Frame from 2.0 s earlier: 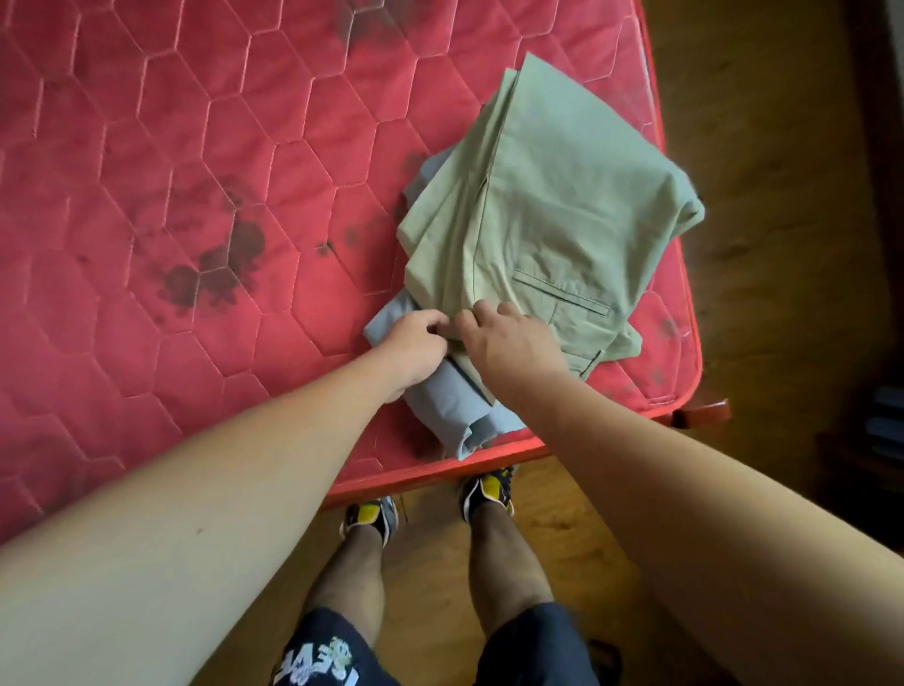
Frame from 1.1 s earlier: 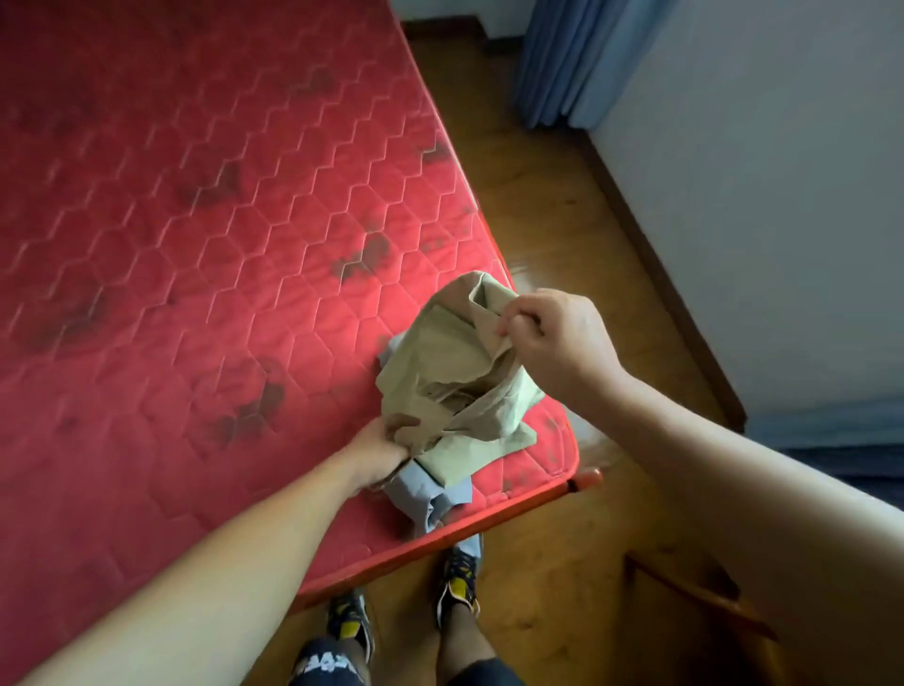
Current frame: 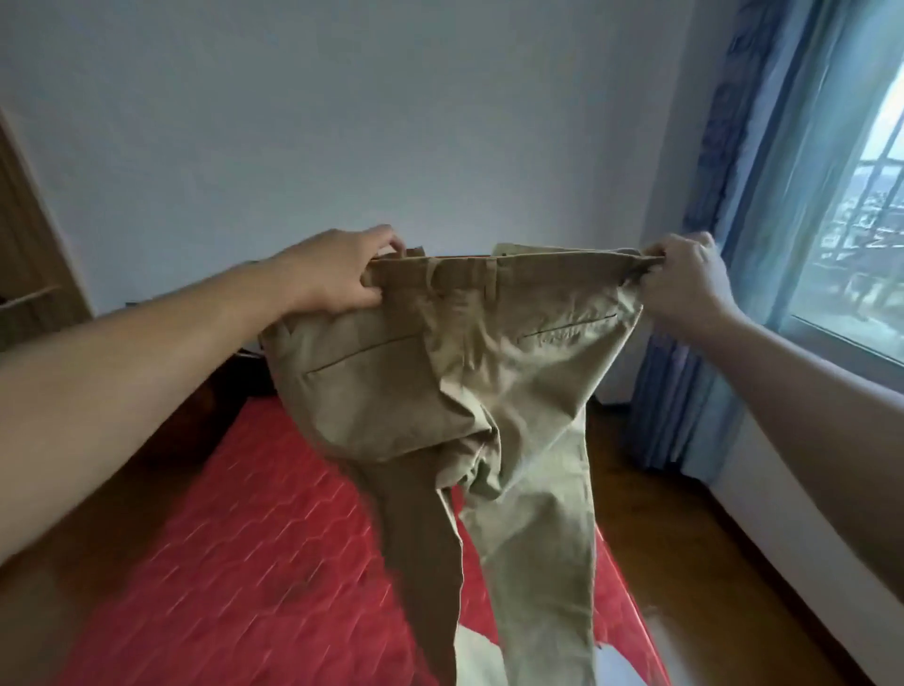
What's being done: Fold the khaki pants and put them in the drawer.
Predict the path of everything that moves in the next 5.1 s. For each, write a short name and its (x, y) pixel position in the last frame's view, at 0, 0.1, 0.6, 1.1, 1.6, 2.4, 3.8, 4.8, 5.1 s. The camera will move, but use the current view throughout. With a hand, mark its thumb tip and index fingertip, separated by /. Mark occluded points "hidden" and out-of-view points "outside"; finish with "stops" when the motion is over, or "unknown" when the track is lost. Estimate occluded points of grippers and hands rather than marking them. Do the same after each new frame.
khaki pants: (477, 424) (466, 420) (440, 438) (457, 455) (498, 488) (429, 518) (503, 563) (365, 515) (435, 512)
left hand: (380, 297)/(399, 261) (339, 305)/(358, 288) (291, 270)/(334, 279) (324, 252)/(364, 263) (455, 300)/(481, 294) (402, 338)/(419, 344) (384, 425)/(363, 411) (332, 349)/(320, 345) (313, 341)/(267, 315)
right hand: (653, 277)/(641, 268) (657, 266)/(643, 263) (610, 299)/(584, 300) (597, 259)/(569, 259) (520, 300)/(492, 298) (511, 408)/(508, 343) (567, 367)/(556, 390) (468, 429)/(485, 423) (453, 340)/(477, 327)

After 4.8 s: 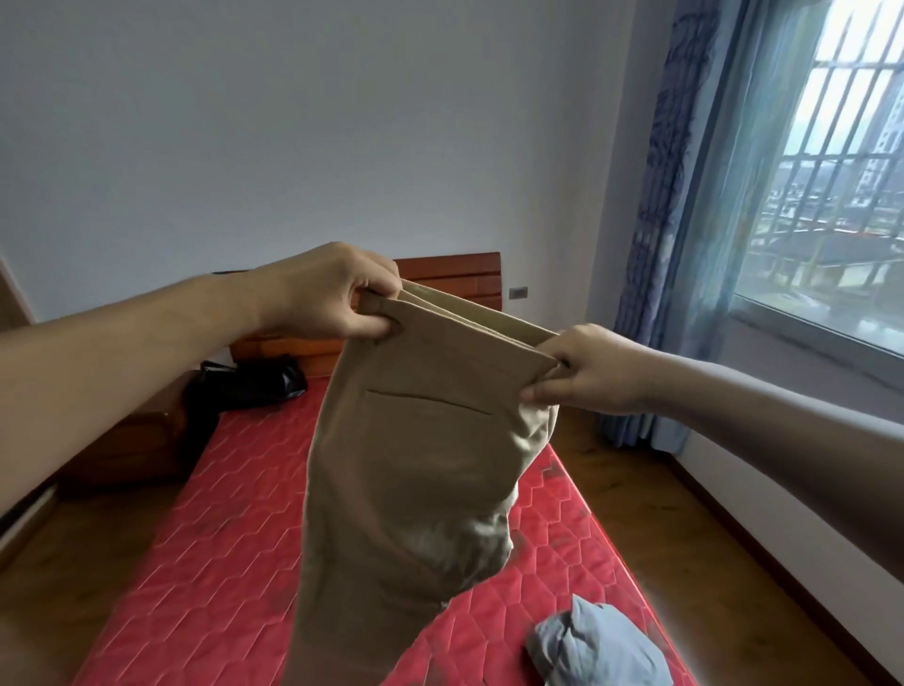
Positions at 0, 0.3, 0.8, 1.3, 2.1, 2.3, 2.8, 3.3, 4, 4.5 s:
khaki pants: (412, 488) (479, 477) (504, 465) (478, 466) (422, 450) (418, 445) (425, 458) (399, 459) (401, 474) (367, 447)
left hand: (390, 332)/(379, 330) (378, 325)/(331, 305) (426, 289)/(449, 204) (503, 313)/(501, 295) (398, 285)/(403, 271) (406, 283)/(403, 267) (445, 284)/(449, 263) (462, 261)/(473, 238) (415, 316)/(403, 270) (197, 313)/(197, 260)
right hand: (514, 394)/(524, 390) (505, 315)/(518, 305) (554, 273)/(548, 196) (542, 454)/(543, 443) (538, 450)/(527, 438) (529, 431)/(515, 424) (518, 438)/(513, 420) (521, 461)/(530, 459) (424, 302)/(426, 302) (389, 273)/(380, 265)

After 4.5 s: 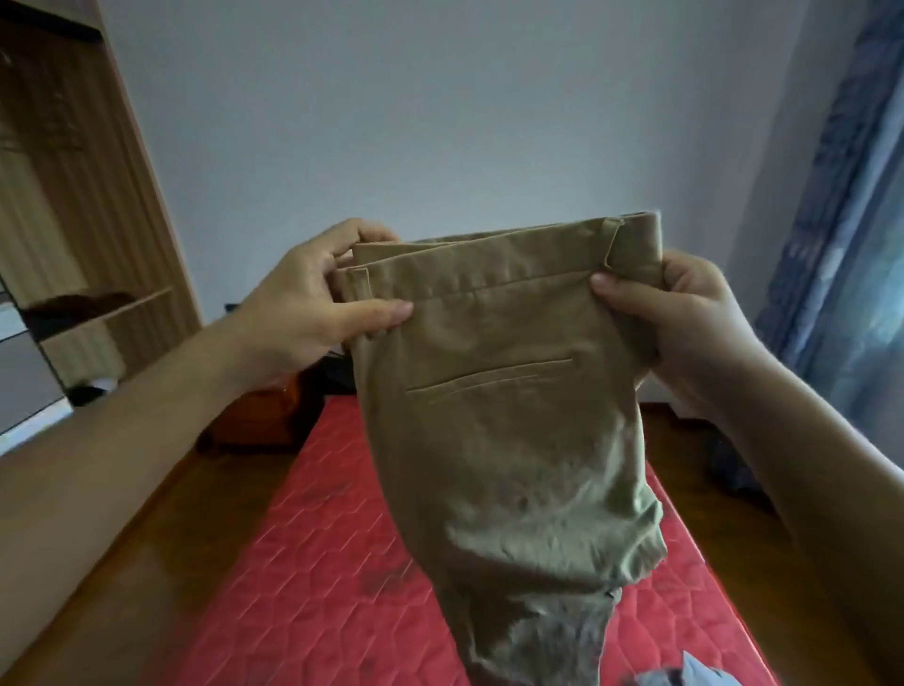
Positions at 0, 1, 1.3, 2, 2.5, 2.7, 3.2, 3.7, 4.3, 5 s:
khaki pants: (516, 460) (499, 625) outside (483, 675) (483, 675) outside outside outside outside outside
left hand: (410, 312)/(410, 260) (455, 477)/(445, 458) (446, 552)/(447, 544) (456, 600)/(451, 578) outside outside outside outside outside outside
right hand: (592, 283)/(581, 274) (549, 473)/(563, 480) (547, 563)/(539, 555) (530, 615)/(541, 613) outside outside outside outside outside outside

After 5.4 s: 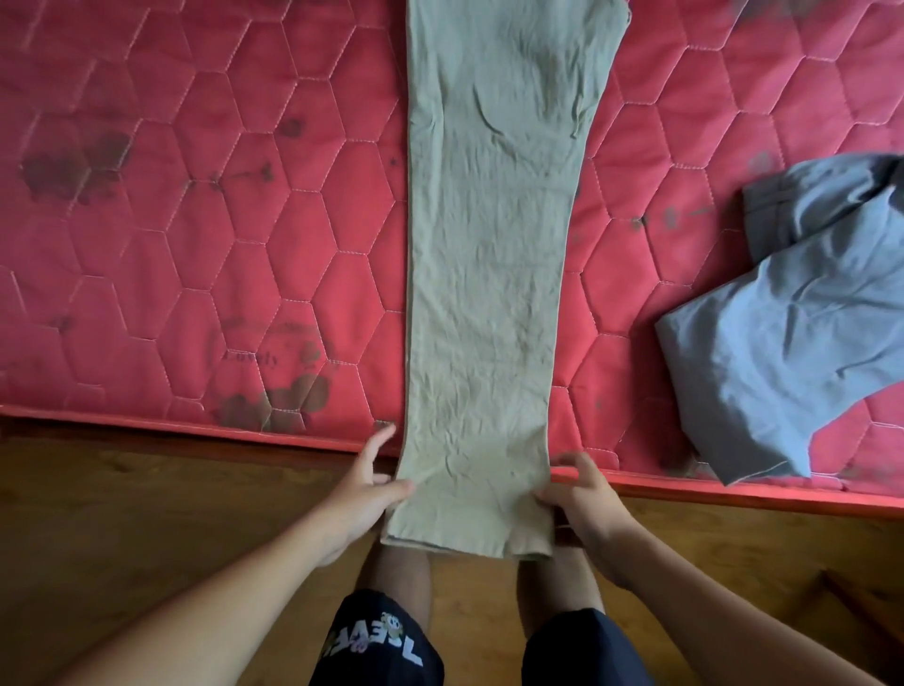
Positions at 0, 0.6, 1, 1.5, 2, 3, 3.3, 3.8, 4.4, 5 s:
khaki pants: (490, 205) (494, 118) (494, 115) (498, 167) (496, 202) (493, 132) (496, 147) (498, 170) (496, 214) (495, 183)
left hand: (414, 485)/(408, 435) (419, 264)/(412, 257) (425, 302)/(413, 284) (432, 363)/(421, 344) (430, 244)/(420, 205) (412, 133)/(414, 164) (431, 308)/(437, 300) (441, 324)/(438, 319) (431, 293)/(438, 291) (423, 93)/(420, 82)
right hand: (540, 493)/(538, 463) (547, 267)/(549, 269) (535, 309)/(544, 310) (538, 367)/(536, 364) (527, 255)/(529, 249) (541, 142)/(544, 165) (536, 316)/(535, 315) (540, 367)/(535, 348) (525, 314)/(528, 318) (543, 81)/(544, 89)

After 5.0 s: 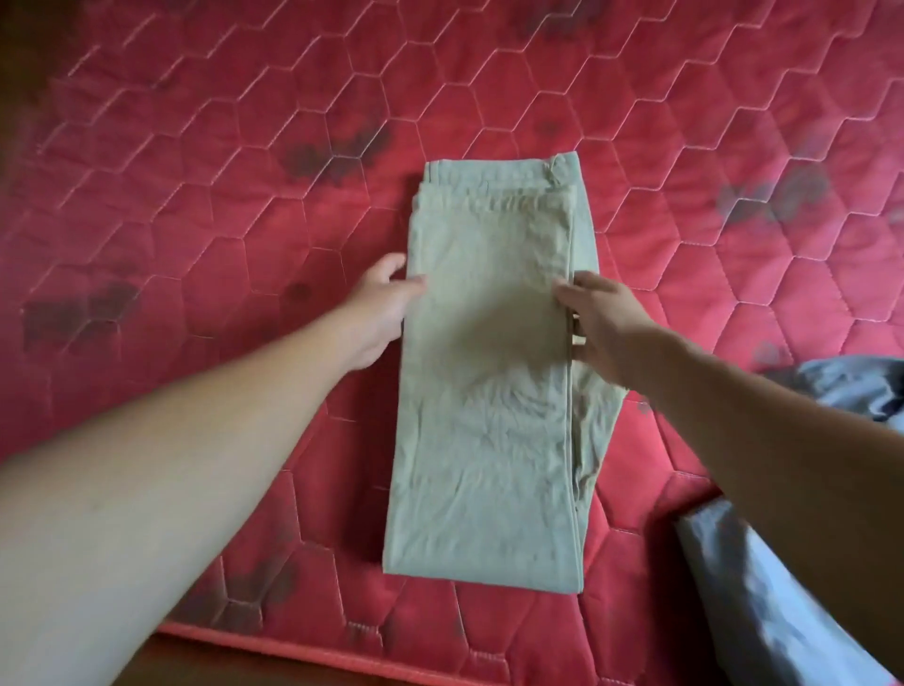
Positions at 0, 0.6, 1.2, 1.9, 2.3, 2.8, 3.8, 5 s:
khaki pants: (497, 361) (500, 357) (498, 418) (496, 412) (497, 411) (497, 413) (500, 403) (497, 338)
left hand: (428, 281)/(426, 266) (427, 497)/(434, 485) (436, 545)/(422, 547) (418, 351)/(428, 350) (435, 304)/(430, 292) (420, 306)/(407, 251) (445, 582)/(444, 509) (400, 307)/(392, 291)
right hand: (546, 282)/(548, 292) (531, 527)/(527, 524) (531, 597)/(534, 601) (530, 347)/(533, 368) (526, 331)/(532, 340) (539, 310)/(550, 257) (542, 573)/(542, 509) (567, 311)/(564, 310)

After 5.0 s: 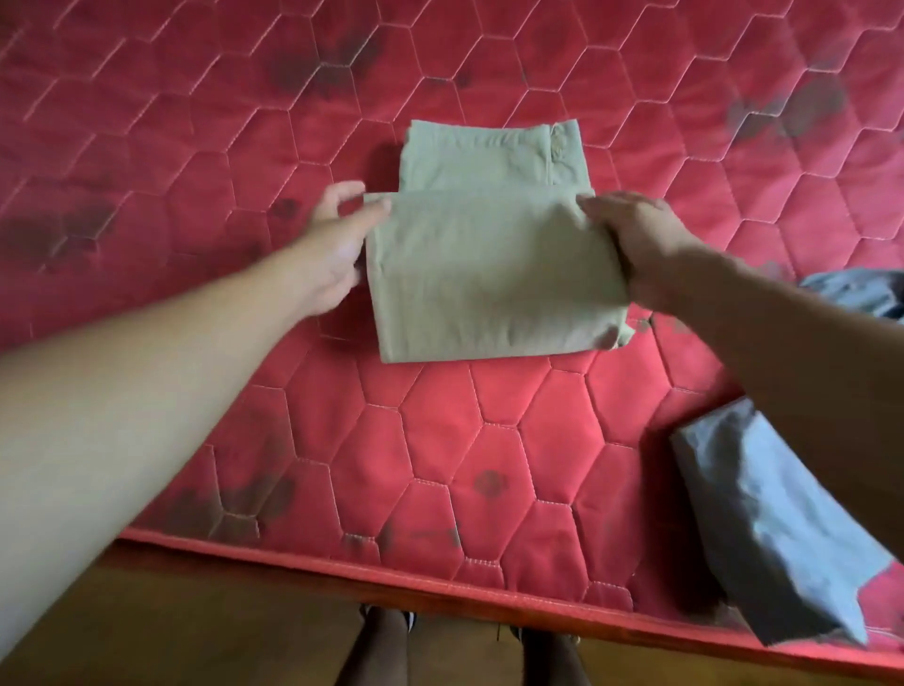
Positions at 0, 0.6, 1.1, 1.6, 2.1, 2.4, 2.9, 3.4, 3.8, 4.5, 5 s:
khaki pants: (494, 255) (499, 289) (512, 253) (510, 250) (507, 237) (502, 251) (502, 251) (502, 251) (498, 323) (500, 353) (491, 493)
left hand: (394, 209)/(385, 195) (403, 297)/(410, 292) (414, 221)/(423, 217) (421, 214)/(424, 222) (427, 209)/(409, 150) (478, 215)/(470, 161) (474, 273)/(467, 215) (474, 360)/(469, 275) (443, 423)/(463, 363) (480, 298)/(470, 234) (445, 424)/(436, 393)
right hand: (569, 211)/(566, 212) (568, 322)/(565, 327) (595, 254)/(579, 244) (594, 233)/(586, 236) (570, 220)/(595, 159) (511, 211)/(533, 163) (514, 287)/(533, 235) (533, 368)/(537, 301) (561, 426)/(542, 390) (499, 306)/(518, 244) (510, 428)/(532, 379)

